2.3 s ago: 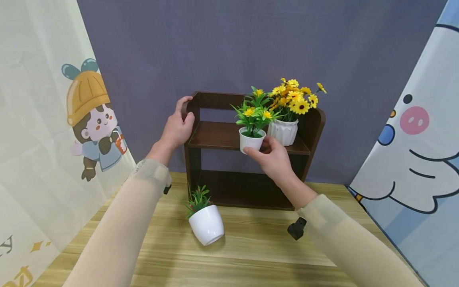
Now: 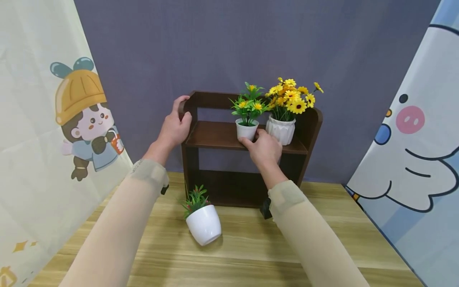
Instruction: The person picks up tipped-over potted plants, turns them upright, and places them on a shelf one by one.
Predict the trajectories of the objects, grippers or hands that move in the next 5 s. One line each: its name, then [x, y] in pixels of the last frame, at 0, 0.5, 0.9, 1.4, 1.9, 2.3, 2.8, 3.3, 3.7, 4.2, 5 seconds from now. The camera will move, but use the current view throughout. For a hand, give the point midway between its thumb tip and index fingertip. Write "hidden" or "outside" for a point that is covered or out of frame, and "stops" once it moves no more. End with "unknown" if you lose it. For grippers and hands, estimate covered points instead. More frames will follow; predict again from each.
right hand: [249, 136] [252, 134] [257, 137] [258, 164] [252, 209] [241, 222] [222, 224] [212, 221] [208, 221] [209, 224] [215, 230]

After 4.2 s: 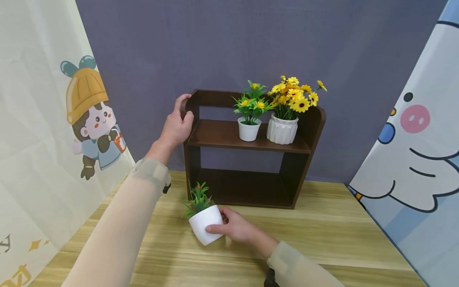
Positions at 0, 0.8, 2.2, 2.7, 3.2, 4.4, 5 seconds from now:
round white pot with pink flowers: [204, 218] [209, 222] [208, 223] [207, 223] [207, 223] [212, 204] [213, 169]
right hand: [211, 223] [217, 229] [215, 228] [214, 227] [213, 225] [217, 208] [218, 174]

